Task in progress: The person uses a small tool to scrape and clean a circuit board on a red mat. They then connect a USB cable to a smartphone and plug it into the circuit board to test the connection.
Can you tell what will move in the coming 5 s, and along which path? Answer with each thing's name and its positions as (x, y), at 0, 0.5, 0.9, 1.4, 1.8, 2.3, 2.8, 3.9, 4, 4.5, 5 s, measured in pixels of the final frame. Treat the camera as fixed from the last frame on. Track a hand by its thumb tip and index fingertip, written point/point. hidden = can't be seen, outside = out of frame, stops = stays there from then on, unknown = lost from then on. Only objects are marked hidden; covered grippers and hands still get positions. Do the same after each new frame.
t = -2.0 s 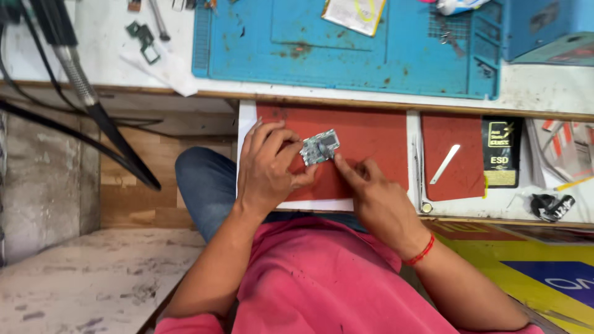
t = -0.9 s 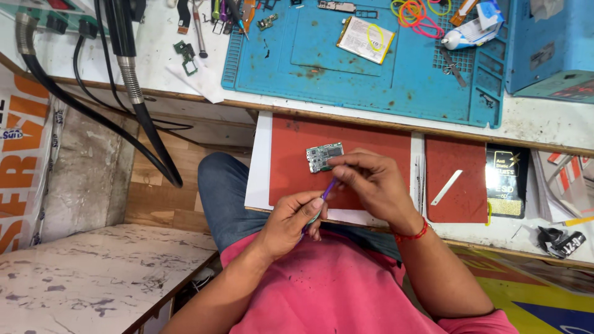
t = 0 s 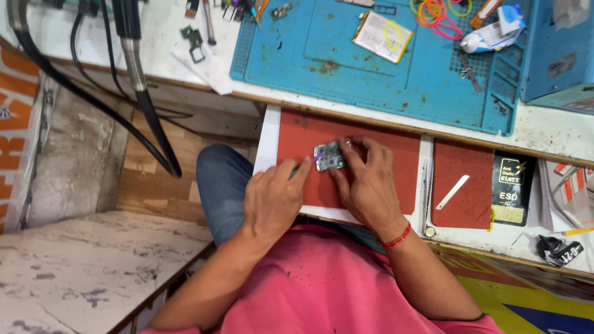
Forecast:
purple and teal toothbrush: (297, 168) (296, 173) (294, 170) (302, 183) (292, 175) (302, 183) (305, 185) (300, 185) (289, 175) (288, 175) (295, 184)
left hand: (296, 181)/(308, 161) (292, 180)/(302, 165) (286, 182)/(299, 163) (293, 194)/(305, 175) (285, 188)/(297, 170) (290, 194)/(305, 175) (293, 192)/(307, 170) (290, 192)/(302, 176) (287, 181)/(293, 171) (283, 182)/(293, 170) (288, 189)/(298, 176)
right hand: (335, 172)/(342, 141) (341, 171)/(342, 140) (345, 169)/(344, 141) (344, 170)/(342, 142) (341, 172)/(340, 143) (342, 171)/(341, 143) (344, 171)/(341, 143) (343, 176)/(346, 147) (343, 177)/(346, 149) (342, 176)/(344, 150) (347, 173)/(342, 152)

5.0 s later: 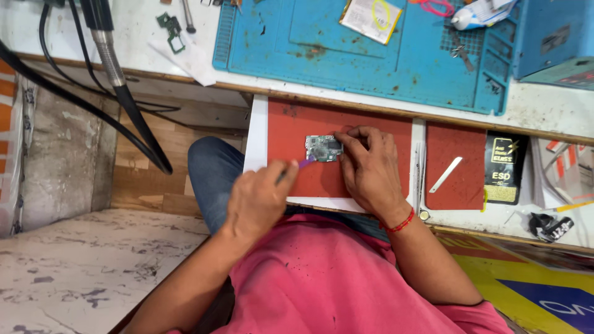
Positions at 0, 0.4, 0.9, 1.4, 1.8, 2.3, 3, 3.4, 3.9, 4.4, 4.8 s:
small green circuit board: (324, 148) (328, 152) (333, 159) (329, 154) (329, 153) (332, 156) (333, 152) (331, 152) (334, 151) stops
purple and teal toothbrush: (290, 170) (290, 161) (296, 171) (295, 153) (342, 155) (352, 160) (341, 167) (351, 153) (343, 161) (341, 161) (357, 155)
left hand: (282, 176)/(293, 162) (286, 175)/(295, 160) (286, 191)/(301, 170) (295, 165)/(306, 159) (330, 173)/(328, 147) (330, 178)/(315, 144) (324, 170)/(308, 142) (322, 170)/(306, 143) (324, 171)/(308, 142) (325, 170)/(307, 142) (243, 51)/outside
right hand: (343, 157)/(337, 135) (347, 159)/(345, 139) (352, 166)/(351, 144) (347, 166)/(351, 146) (346, 176)/(340, 151) (373, 190)/(353, 160) (366, 197)/(341, 159) (366, 184)/(350, 152) (366, 192)/(343, 159) (363, 192)/(340, 157) (363, 175)/(359, 152)

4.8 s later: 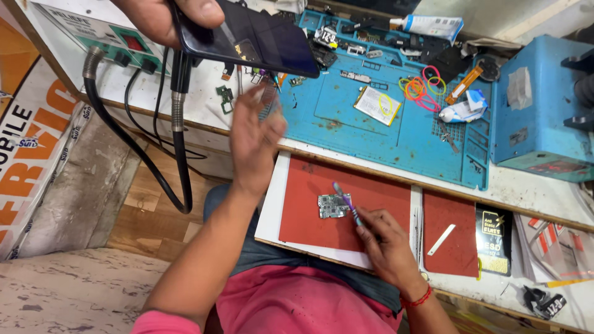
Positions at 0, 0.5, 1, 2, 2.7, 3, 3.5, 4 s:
purple and teal toothbrush: (355, 214) (354, 214) (379, 212) (374, 211) stops
black smartphone: (249, 39) (253, 67) (310, 178) (313, 195) (319, 202) (324, 205) (328, 203) (320, 193)
left hand: (284, 125)/(267, 88) (222, 85)/(275, 39) (272, 155)/(339, 158) (279, 173)/(337, 182) (285, 176)/(344, 191) (291, 181)/(349, 197) (304, 177)/(357, 195) (287, 171)/(345, 178)
right hand: (360, 229)/(357, 209) (357, 230)/(355, 211) (371, 223)/(382, 205) (323, 266)/(332, 245) (332, 271)/(343, 246) (380, 241)/(401, 234) outside (464, 258)/(452, 259)

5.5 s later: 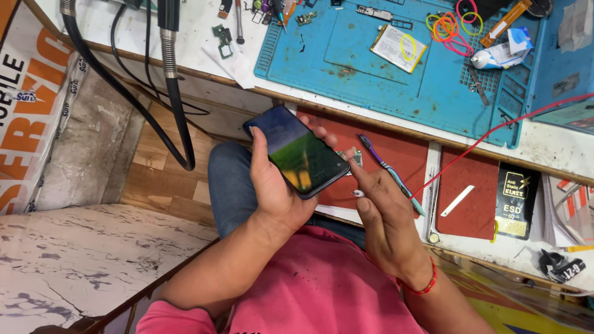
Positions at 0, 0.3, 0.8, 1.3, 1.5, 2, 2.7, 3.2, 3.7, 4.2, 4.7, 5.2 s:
black smartphone: (297, 151) (295, 152) (298, 153) (293, 148) (303, 134) (310, 137) (315, 140) stops
red USB cable: (469, 150) (467, 147) (468, 145) (469, 142) (465, 148) (458, 151) (457, 152) stops
left hand: (250, 127)/(304, 120) (248, 130)/(300, 128) (253, 132)/(306, 130) (253, 136)/(309, 124) (256, 120)/(320, 104) (273, 119)/(339, 125) (278, 122)/(338, 124) stops
right hand: (362, 201)/(357, 167) (347, 195)/(354, 191) (344, 192)/(352, 187) (342, 191)/(345, 187) (333, 196)/(341, 183) (336, 196)/(333, 191) (334, 197)/(334, 192) stops

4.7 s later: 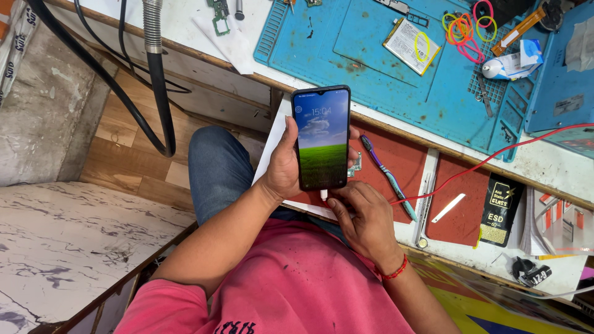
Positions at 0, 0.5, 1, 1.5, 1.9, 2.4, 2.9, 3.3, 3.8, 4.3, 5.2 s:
black smartphone: (322, 138) (321, 138) (322, 139) (322, 136) (322, 136) (321, 137) (321, 141) (315, 146) (298, 129) (308, 144) (303, 146)
red USB cable: (469, 170) (467, 170) (475, 168) (486, 162) (486, 163) (485, 163) (480, 157) (478, 157) (497, 164) (513, 156) (507, 148)
left hand: (285, 113)/(348, 121) (284, 114)/(347, 123) (284, 112)/(349, 125) (286, 110)/(350, 123) (287, 110)/(350, 123) (286, 111)/(350, 123) (280, 122)/(345, 118) (268, 132)/(338, 120) (243, 111)/(305, 89) (254, 115)/(315, 105) (252, 123)/(309, 109)
right hand: (331, 200)/(333, 194) (331, 201)/(333, 194) (330, 201)/(334, 195) (333, 198)/(336, 191) (332, 199)/(336, 191) (332, 200)/(336, 191) (336, 203)/(340, 192) (345, 201)/(347, 194) (369, 201)/(372, 185) (367, 196)/(363, 202) (362, 200)/(354, 197)

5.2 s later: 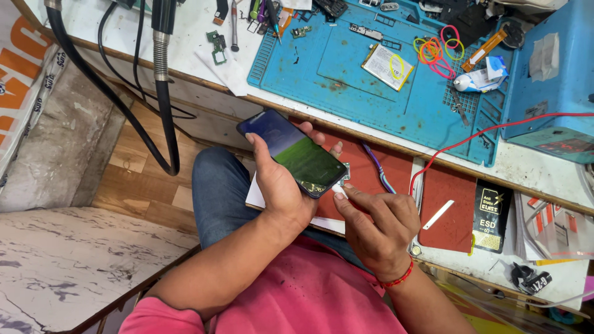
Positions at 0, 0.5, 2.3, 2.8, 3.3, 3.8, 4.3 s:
black smartphone: (292, 153) (296, 131) (304, 145) (305, 145) (304, 145) (303, 145) (278, 143)
red USB cable: (464, 142) (449, 149) (457, 199) (457, 200) (458, 200) (464, 204) (496, 195)
left hand: (247, 134)/(297, 121) (256, 117)/(317, 110) (270, 124)/(325, 127) (270, 124)/(326, 127) (270, 124)/(325, 127) (268, 127)/(321, 121) (239, 123)/(283, 112)
right hand: (346, 197)/(338, 194) (323, 202)/(332, 190) (316, 207)/(321, 198) (316, 207)/(321, 198) (316, 206)/(321, 198) (319, 205)/(326, 195) (357, 187)/(362, 180)

